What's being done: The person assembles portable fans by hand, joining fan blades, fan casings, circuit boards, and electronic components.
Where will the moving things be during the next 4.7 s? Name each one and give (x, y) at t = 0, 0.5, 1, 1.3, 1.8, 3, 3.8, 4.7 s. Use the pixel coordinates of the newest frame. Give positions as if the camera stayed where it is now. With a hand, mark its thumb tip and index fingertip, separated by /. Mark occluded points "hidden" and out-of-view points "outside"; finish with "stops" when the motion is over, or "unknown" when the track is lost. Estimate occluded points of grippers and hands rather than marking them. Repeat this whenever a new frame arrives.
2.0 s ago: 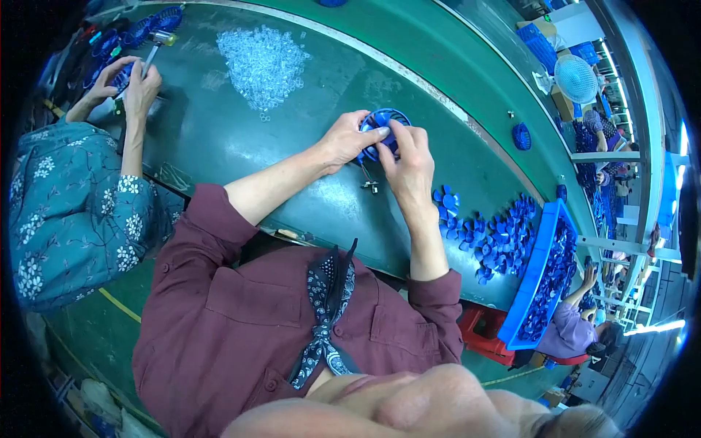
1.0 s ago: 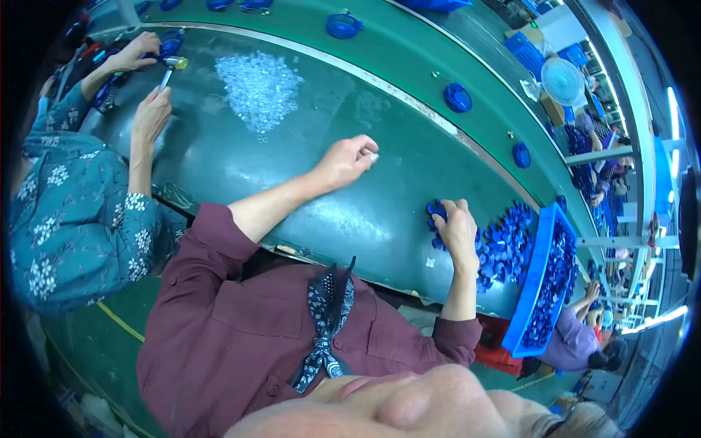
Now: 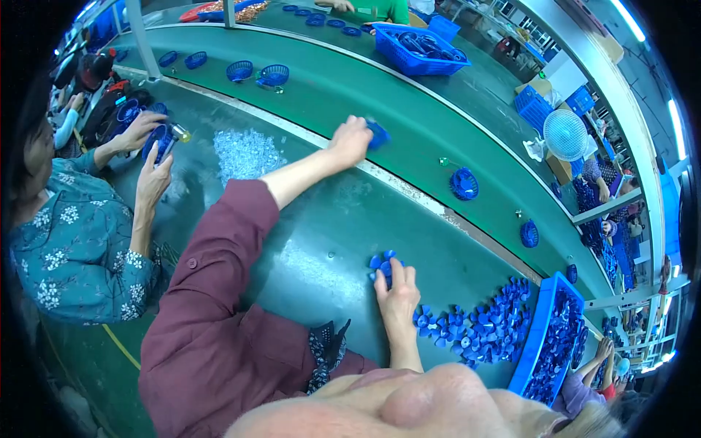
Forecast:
blue round fan casing: (372, 135) (352, 259) (355, 261) (350, 257) (350, 261) (481, 243) stops
blue round fan casing: (274, 76) (274, 76) (274, 76) (274, 76) (274, 76) (274, 76) (274, 76) (357, 166)
blue round fan casing: (240, 71) (240, 71) (240, 71) (240, 71) (240, 71) (240, 71) (240, 71) (333, 129)
blue fan blade: (383, 267) (404, 263) (340, 281) (336, 267) (348, 265) (468, 196) stops
blue fan blade: hidden hidden hidden hidden hidden (429, 313) (373, 264) (372, 265)
left hand: (359, 143)/(363, 142) (350, 234)/(355, 227) (366, 241)/(358, 236) (364, 228)/(372, 243) (369, 247)/(374, 248) (350, 215)/(352, 212) (336, 141)/(333, 124) (343, 144)/(343, 143)
right hand: (381, 274)/(393, 261) (406, 259)/(422, 248) (367, 277)/(375, 261) (361, 262)/(371, 247) (362, 261)/(371, 247) (453, 222)/(453, 220) (385, 269)/(382, 263) (384, 270)/(381, 267)

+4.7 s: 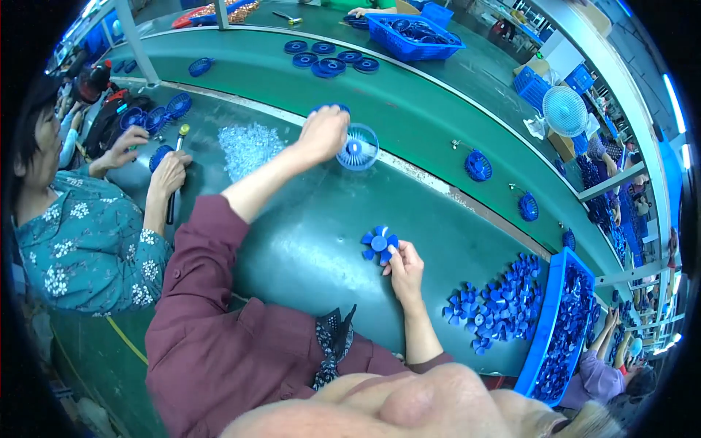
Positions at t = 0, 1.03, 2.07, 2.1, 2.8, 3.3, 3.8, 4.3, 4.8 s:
blue round fan casing: (357, 147) (361, 257) (367, 256) (368, 251) (346, 256) (353, 260) (426, 166) stops
blue round fan casing: (330, 112) (352, 215) (328, 184) (328, 184) (328, 184) (328, 184) (333, 187) (356, 229) (351, 234)
blue fan blade: (379, 244) (401, 254) (423, 267) (425, 266) (358, 252) (364, 257) (439, 149) stops
blue fan blade: hidden hidden hidden hidden hidden hidden (459, 299) (462, 295) (401, 259)
left hand: (342, 128)/(342, 127) (347, 192)/(345, 184) (372, 236)/(371, 235) (372, 231)/(370, 233) (369, 240)/(373, 236) (372, 255)/(371, 237) (319, 184)/(315, 169) (355, 216)/(358, 218) (362, 231)/(370, 221)
right hand: (392, 248)/(389, 246) (401, 267)/(410, 251) (421, 267)/(435, 259) (424, 266)/(438, 259) (365, 254)/(377, 236) (370, 261)/(380, 254) (471, 240)/(477, 232) (460, 286)/(472, 275) (422, 259)/(428, 250)

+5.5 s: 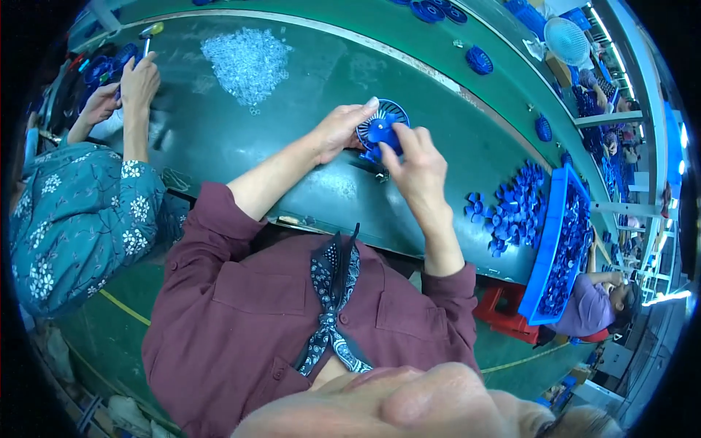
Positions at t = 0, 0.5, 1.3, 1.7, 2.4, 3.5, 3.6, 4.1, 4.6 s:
blue round fan casing: (381, 126) (383, 128) (509, 97) stops
blue round fan casing: outside outside outside outside outside (404, 143) (396, 148) (385, 133) (399, 134)
blue fan blade: (381, 130) (383, 129) (465, 53) (465, 53) (465, 53) (465, 53) (465, 53) hidden hidden
blue fan blade: (476, 207) (476, 207) (476, 207) (467, 198) (426, 156) (439, 162) (442, 164) (440, 174) (398, 137)
left hand: (375, 101)/(384, 120) (383, 130)/(383, 123) (368, 126)/(368, 118) (376, 131)/(374, 124) outside (397, 121)/(394, 120) (397, 125)/(397, 124) (390, 129)/(398, 128) (389, 110)/(404, 126)
right hand: (385, 148)/(398, 128) (389, 141)/(405, 124) (472, 162)/(480, 150) (459, 199)/(467, 191) (441, 156)/(436, 159) (455, 158)/(464, 154) (448, 160)/(459, 149) (444, 182)/(442, 164) (399, 151)/(409, 134)

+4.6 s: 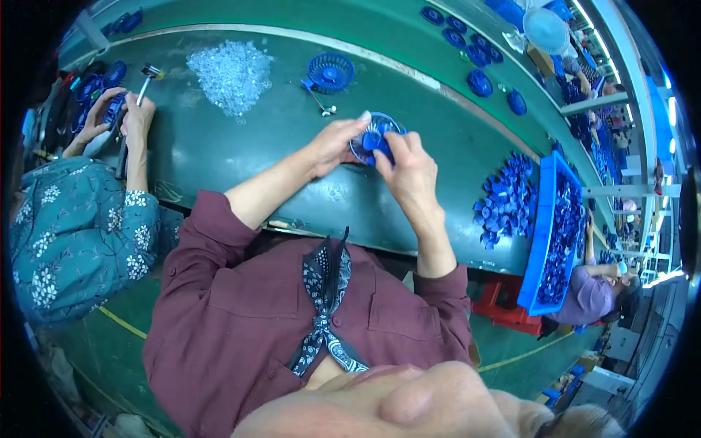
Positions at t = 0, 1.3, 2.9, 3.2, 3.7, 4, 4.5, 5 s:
blue round fan casing: (378, 139) (428, 58) (502, 112) stops
blue round fan casing: (330, 72) (340, 78) (375, 119) (364, 113) (359, 119) (369, 140) (385, 139) (391, 134)
blue fan blade: (377, 142) (433, 58) (460, 78) (460, 78) (460, 78) hidden hidden hidden
blue fan blade: hidden hidden (429, 156) (416, 172) (424, 172) (403, 158) (390, 139) (396, 133)
left hand: (368, 117)/(383, 130) (344, 116)/(346, 101) (361, 114)/(360, 117) (354, 113)/(355, 116) (359, 118)/(363, 118) (367, 129)/(368, 133) (376, 133)/(374, 132) (376, 132)/(370, 125)
right hand: (380, 155)/(388, 138) (453, 67)/(456, 67) (433, 136)/(433, 131) (428, 152)/(433, 143) (423, 179)/(433, 166) (404, 165)/(411, 147) (373, 149)/(379, 131) (376, 141)/(378, 130)

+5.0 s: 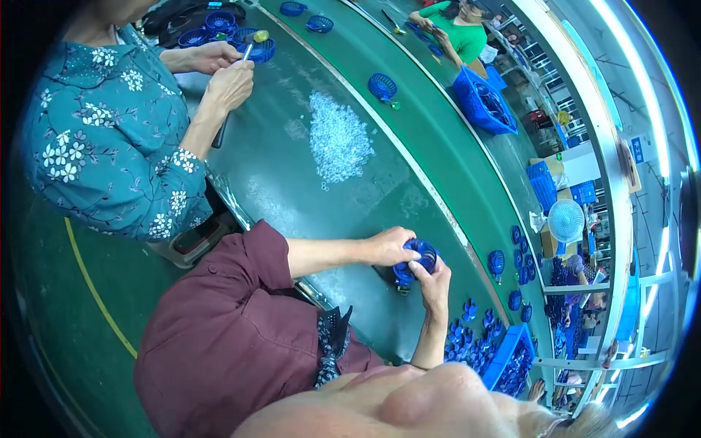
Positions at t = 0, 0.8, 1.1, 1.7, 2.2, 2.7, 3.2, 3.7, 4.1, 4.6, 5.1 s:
blue round fan casing: (416, 260) (481, 231) stops
blue round fan casing: (382, 87) (382, 87) (382, 87) (417, 119) (468, 221) (430, 273) (440, 275) (439, 270) (441, 265) (450, 269) (455, 264)
blue fan blade: (416, 260) (473, 224) (473, 224) (473, 224) (473, 224) (473, 224) hidden hidden hidden hidden hidden
blue fan blade: (428, 268) (416, 275) (410, 275) (405, 270) (412, 266) (440, 273) (424, 286) (422, 282) (418, 262) (398, 252) (424, 248)
left hand: (416, 258)/(412, 248) (407, 251)/(404, 247) (408, 251)/(407, 248) (396, 117)/(403, 111) (413, 194)/(420, 197) (390, 241)/(390, 225) (408, 241)/(405, 246) (409, 252)/(411, 248) (415, 232)/(413, 245) (411, 253)/(409, 246) (404, 238)/(403, 229)
right hand: (412, 264)/(417, 256) (420, 282)/(429, 273) (408, 285)/(422, 272) (399, 273)/(411, 266) (408, 269)/(416, 266) (443, 276)/(437, 273) (428, 302)/(438, 294) (419, 290)/(431, 281) (420, 271)/(435, 264) (412, 262)/(437, 252) (434, 254)/(431, 263)

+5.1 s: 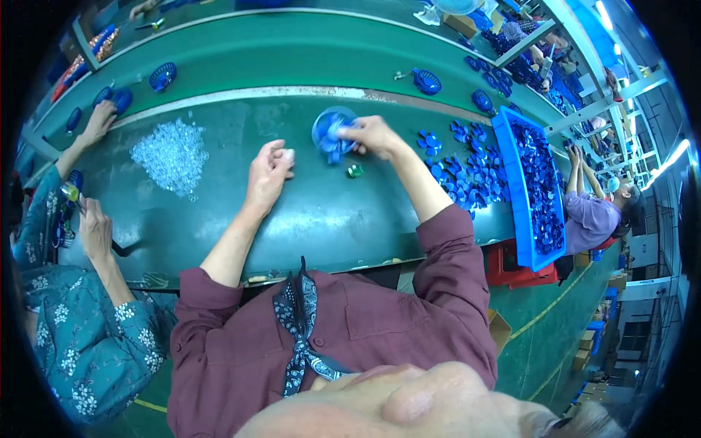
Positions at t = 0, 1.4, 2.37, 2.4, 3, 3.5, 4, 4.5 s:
blue round fan casing: (336, 131) (434, 84) stops
blue round fan casing: (163, 77) (163, 77) (306, 147) (300, 150) (299, 154) (297, 167) (301, 170) (314, 166)
blue fan blade: (336, 131) (420, 79) (420, 79) (420, 79) hidden hidden hidden hidden
blue fan blade: (429, 143) (330, 151) (332, 147) (328, 146) (347, 166) (330, 169) (303, 170) (314, 164)
left hand: (290, 153)/(287, 145) (230, 78)/(219, 62) (274, 167)/(280, 159) (271, 169)/(277, 161) (290, 142)/(274, 135) (288, 148)/(297, 152) (303, 162)/(305, 159) (303, 163)/(295, 146)
right hand: (336, 132)/(346, 140) (331, 155)/(336, 144) (318, 149)/(324, 139) (318, 149)/(323, 140) (351, 171)/(350, 154) (332, 177)/(338, 155) (309, 178)/(307, 153) (319, 168)/(326, 167)

